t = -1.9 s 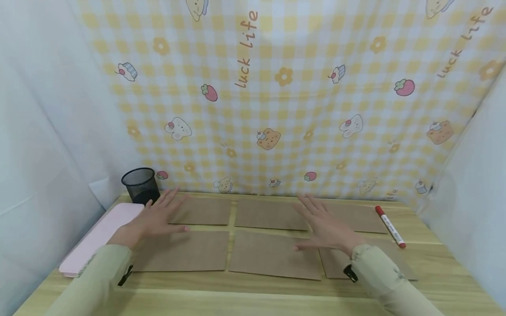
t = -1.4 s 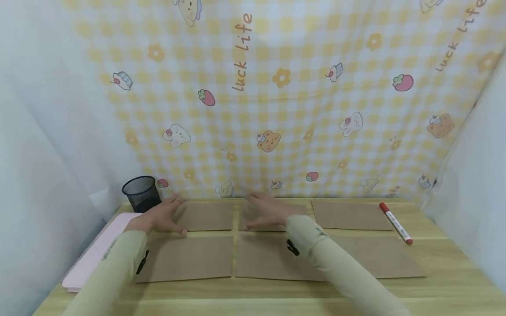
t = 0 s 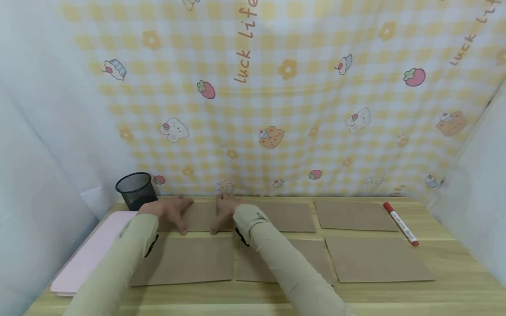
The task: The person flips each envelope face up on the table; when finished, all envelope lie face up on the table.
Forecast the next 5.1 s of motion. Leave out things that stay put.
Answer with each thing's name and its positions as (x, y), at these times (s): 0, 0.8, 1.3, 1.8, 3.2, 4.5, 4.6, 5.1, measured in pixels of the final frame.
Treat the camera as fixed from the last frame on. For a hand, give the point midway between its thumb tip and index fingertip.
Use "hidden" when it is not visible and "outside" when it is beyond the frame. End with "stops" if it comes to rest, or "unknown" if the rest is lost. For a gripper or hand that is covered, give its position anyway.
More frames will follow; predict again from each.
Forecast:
brown paper envelope: (199, 217) (208, 212) (257, 225) (280, 229) (278, 241) (300, 207) (299, 207) (272, 207)
left hand: (184, 218) (194, 213) (236, 227) (258, 229) (262, 242) (254, 207) (255, 208) (232, 208)
right hand: (208, 214) (225, 211) (270, 225) (308, 227) (319, 238) (332, 230) (330, 229) (301, 221)

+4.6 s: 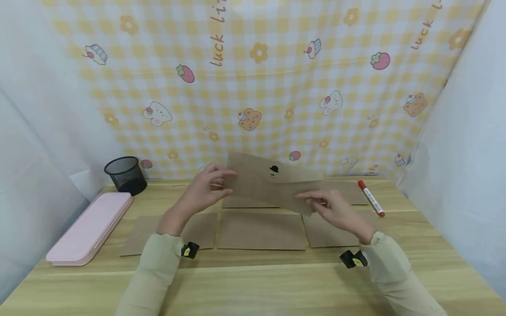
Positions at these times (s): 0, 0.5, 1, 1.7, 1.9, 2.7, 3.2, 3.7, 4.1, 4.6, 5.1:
brown paper envelope: (272, 183) (247, 184) (209, 183) (180, 193) (179, 193) (174, 196) stops
left hand: (232, 185) (212, 187) (174, 188) (149, 198) (148, 200) (143, 201) (153, 225) (159, 234) (158, 238) stops
right hand: (299, 202) (275, 196) (234, 189) (204, 196) (204, 197) (200, 199) (191, 212) (183, 239) (182, 239) (186, 240) (189, 240)

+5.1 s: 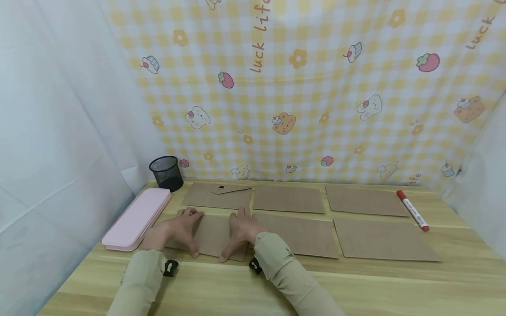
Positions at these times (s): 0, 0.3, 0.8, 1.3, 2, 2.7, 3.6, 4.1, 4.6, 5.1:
brown paper envelope: (209, 235) (209, 232) (217, 220) (223, 216) (224, 214) (230, 224) (242, 196) (237, 195) (228, 198) (210, 214)
left hand: (197, 235) (196, 232) (203, 220) (206, 217) (207, 216) (216, 223) (186, 200) (191, 196) (183, 201) (166, 218)
right hand: (223, 237) (223, 237) (231, 224) (238, 215) (266, 245) (268, 233) (275, 211) (267, 208) (255, 209) (238, 216)

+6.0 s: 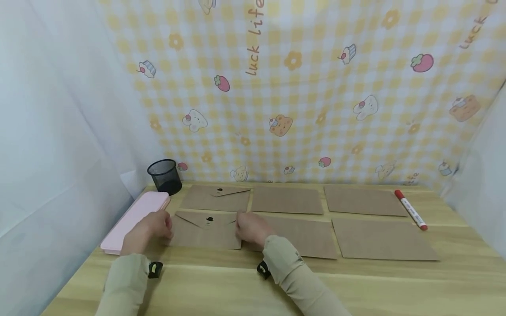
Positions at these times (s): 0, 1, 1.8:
right hand: (236, 230) (254, 213) (308, 202)

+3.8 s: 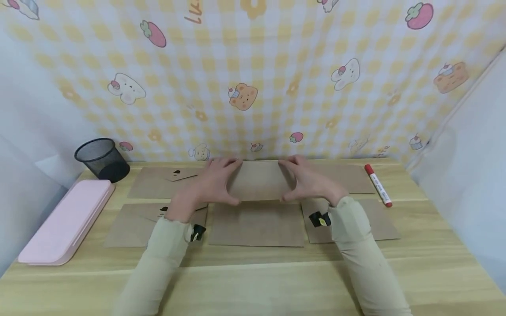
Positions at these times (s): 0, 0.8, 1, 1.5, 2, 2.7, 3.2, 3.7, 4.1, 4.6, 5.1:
brown paper envelope: (258, 180) (255, 190) (247, 185) (251, 190) (249, 193) (255, 179) (250, 178) (250, 183) (252, 186) stops
left hand: (238, 180) (233, 189) (226, 185) (227, 192) (224, 196) (205, 165) (220, 179) (220, 185) (223, 191) stops
right hand: (278, 180) (292, 206) (299, 222) (289, 206) (290, 191) (296, 183) (283, 181) (279, 184) (280, 188) stops

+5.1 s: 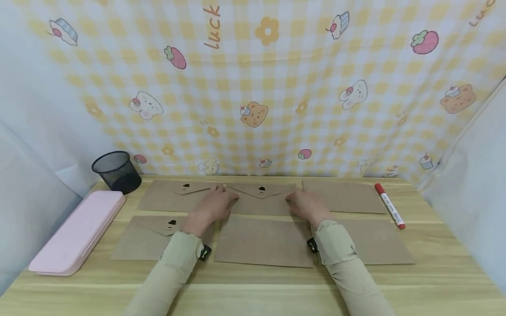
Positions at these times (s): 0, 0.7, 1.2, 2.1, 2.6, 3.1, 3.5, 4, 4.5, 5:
brown paper envelope: (263, 242) (263, 242) (267, 243) (268, 246) (270, 229) (247, 204) (237, 197) (247, 211) (260, 191) (264, 184)
left hand: (231, 203) (251, 225) (259, 247) (260, 245) (252, 228) (225, 206) (214, 202) (226, 212) (206, 183) (213, 188)
right hand: (286, 205) (292, 210) (278, 242) (277, 247) (286, 231) (294, 225) (280, 228) (294, 215) (298, 202) (299, 199)

